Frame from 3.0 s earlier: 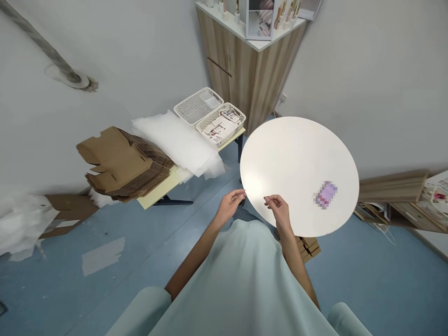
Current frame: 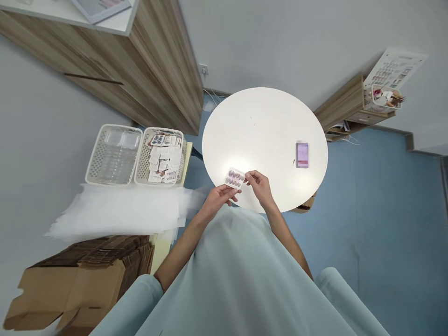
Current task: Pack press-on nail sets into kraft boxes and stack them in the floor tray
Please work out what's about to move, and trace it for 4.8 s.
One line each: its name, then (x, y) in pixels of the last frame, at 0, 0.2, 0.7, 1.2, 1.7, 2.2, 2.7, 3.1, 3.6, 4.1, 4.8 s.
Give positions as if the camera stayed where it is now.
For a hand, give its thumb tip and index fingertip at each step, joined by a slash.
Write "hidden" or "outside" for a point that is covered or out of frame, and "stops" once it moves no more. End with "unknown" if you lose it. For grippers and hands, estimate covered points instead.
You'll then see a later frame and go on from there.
white card of pink press-on nails: (235, 178) (236, 179) (227, 183) (224, 188) (225, 195) (225, 191) (222, 187) (228, 186) (231, 186) (235, 188) (242, 185)
left hand: (238, 188)/(238, 190) (222, 177)/(239, 183) (222, 189)/(231, 184) (218, 191)/(215, 182) (216, 203)/(228, 194) (225, 200)/(225, 186) (227, 196)/(216, 181) (220, 191)/(219, 185) (223, 190)/(222, 192) (228, 181)/(228, 178) (237, 183)/(235, 177)
right hand: (246, 173)/(245, 178) (245, 172)/(244, 178) (234, 176)/(236, 178) (232, 178)/(234, 184) (233, 184)/(234, 190) (230, 183)/(230, 183) (228, 185)/(230, 188) (237, 180)/(238, 185) (239, 181)/(240, 185) (244, 196)/(244, 191) (250, 192)/(250, 188)

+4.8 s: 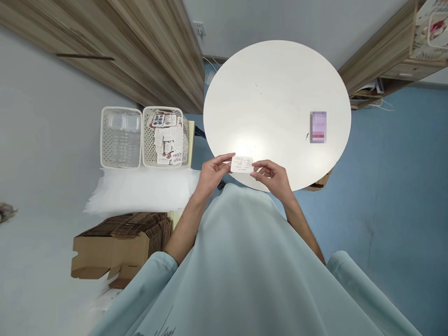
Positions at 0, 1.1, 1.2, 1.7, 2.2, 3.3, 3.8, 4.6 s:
white card of pink press-on nails: (242, 164) (232, 163) (230, 163) hidden hidden hidden hidden (233, 162)
clear hinged plastic case: hidden hidden hidden hidden hidden (196, 172) (242, 173) (256, 178)
left hand: (236, 162)/(236, 155) (219, 169)/(223, 164) (213, 170)/(217, 164) (153, 162)/(155, 157) (134, 128)/(130, 114) (202, 181)/(197, 162) (243, 180)/(243, 162) (263, 189)/(257, 164)
right hand: (251, 172)/(252, 168) (240, 157)/(238, 158) (235, 157)/(235, 157) (188, 160)/(193, 160) (180, 168)/(188, 167) (188, 177)/(195, 163) (241, 179)/(242, 164) (256, 194)/(256, 169)

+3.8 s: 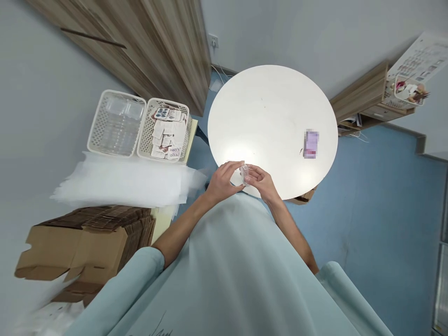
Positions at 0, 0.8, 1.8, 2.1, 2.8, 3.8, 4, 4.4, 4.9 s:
clear hinged plastic case: (244, 174) (258, 180) (242, 184) (236, 182) (226, 174) (233, 174) (231, 175) (232, 176) (236, 175)
left hand: (244, 181)/(246, 164) (264, 189)/(259, 167) (244, 198)/(245, 169) (238, 199)/(239, 167) (231, 191)/(228, 159) (233, 182)/(229, 147) (231, 183)/(228, 149) (235, 186)/(230, 150) (230, 181)/(232, 151)
right hand: (244, 178)/(244, 166) (257, 194)/(258, 171) (239, 199)/(244, 173) (232, 200)/(239, 173) (225, 199)/(232, 167) (230, 186)/(239, 175) (229, 188)/(238, 176) (229, 188)/(237, 177) (242, 180)/(246, 175)

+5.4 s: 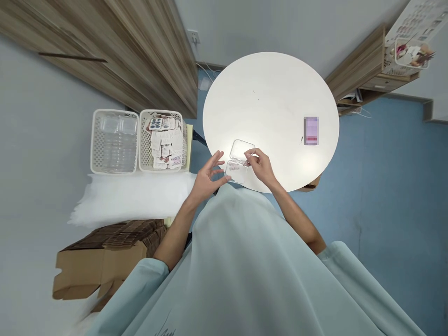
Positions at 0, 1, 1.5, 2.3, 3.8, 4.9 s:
white card of pink press-on nails: (235, 166) (233, 165) (235, 168) (239, 163) (240, 177) (241, 166)
clear hinged plastic case: (239, 161) (210, 174) (215, 170) (233, 162) (239, 175) (241, 166)
left hand: (231, 176)/(220, 149) (207, 181)/(195, 165) (211, 176)/(201, 160) (229, 170)/(220, 149) (228, 168)/(230, 158) (233, 172)/(229, 162)
right hand: (246, 153)/(246, 156) (237, 166)/(237, 162) (237, 172)/(238, 163) (241, 164)/(245, 158) (250, 171)/(249, 167) (245, 173)/(247, 178)

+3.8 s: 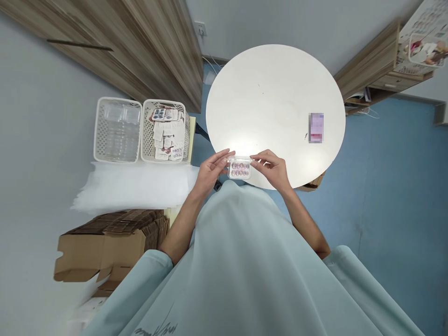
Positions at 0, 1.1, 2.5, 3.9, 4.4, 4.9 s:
white card of pink press-on nails: (240, 169) (242, 159) (232, 155) stops
clear hinged plastic case: (240, 167) (242, 159) (232, 155) stops
white foam wrapping sheet: hidden hidden hidden (97, 197) (201, 161) (277, 153)
left hand: (228, 159)/(231, 150) (234, 164)/(230, 155) (170, 180)/(168, 177) (152, 195)/(156, 198) (203, 164)/(182, 159) (266, 162)/(251, 156)
right hand: (250, 162)/(250, 159) (246, 166)/(248, 172) (198, 167)/(204, 170) (132, 185)/(147, 177) (228, 140)/(234, 142) (313, 139)/(311, 143)

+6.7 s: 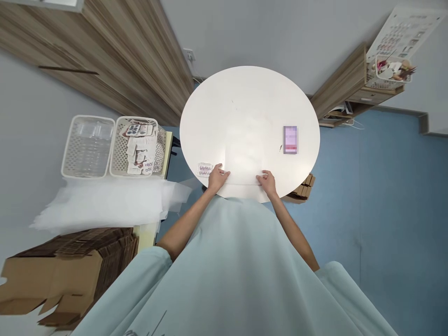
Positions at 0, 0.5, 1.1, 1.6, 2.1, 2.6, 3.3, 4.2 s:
white card of pink press-on nails: (205, 170) (207, 172) (243, 172) (242, 173) (238, 174) hidden hidden hidden
clear hinged plastic case: (205, 170) (207, 172) (243, 172) (242, 173) (238, 174) (239, 174) (240, 176) (241, 178)
white foam wrapping sheet: (244, 151) (247, 148) (247, 148) (248, 149) (243, 145) (237, 142) (238, 144) (237, 146)
left hand: (228, 172)/(222, 164) (208, 179)/(209, 166) (239, 178)/(243, 163) (236, 180)/(242, 165) (233, 173)/(234, 166) (232, 173)/(233, 174) (236, 177)/(237, 166) (239, 181)/(240, 177)
right hand: (257, 175)/(261, 172) (262, 172)/(266, 170) (265, 174)/(265, 175) (265, 175)/(265, 177) (240, 174)/(241, 177) (237, 178)/(237, 181) (245, 174)/(246, 176) (247, 180)/(243, 176)

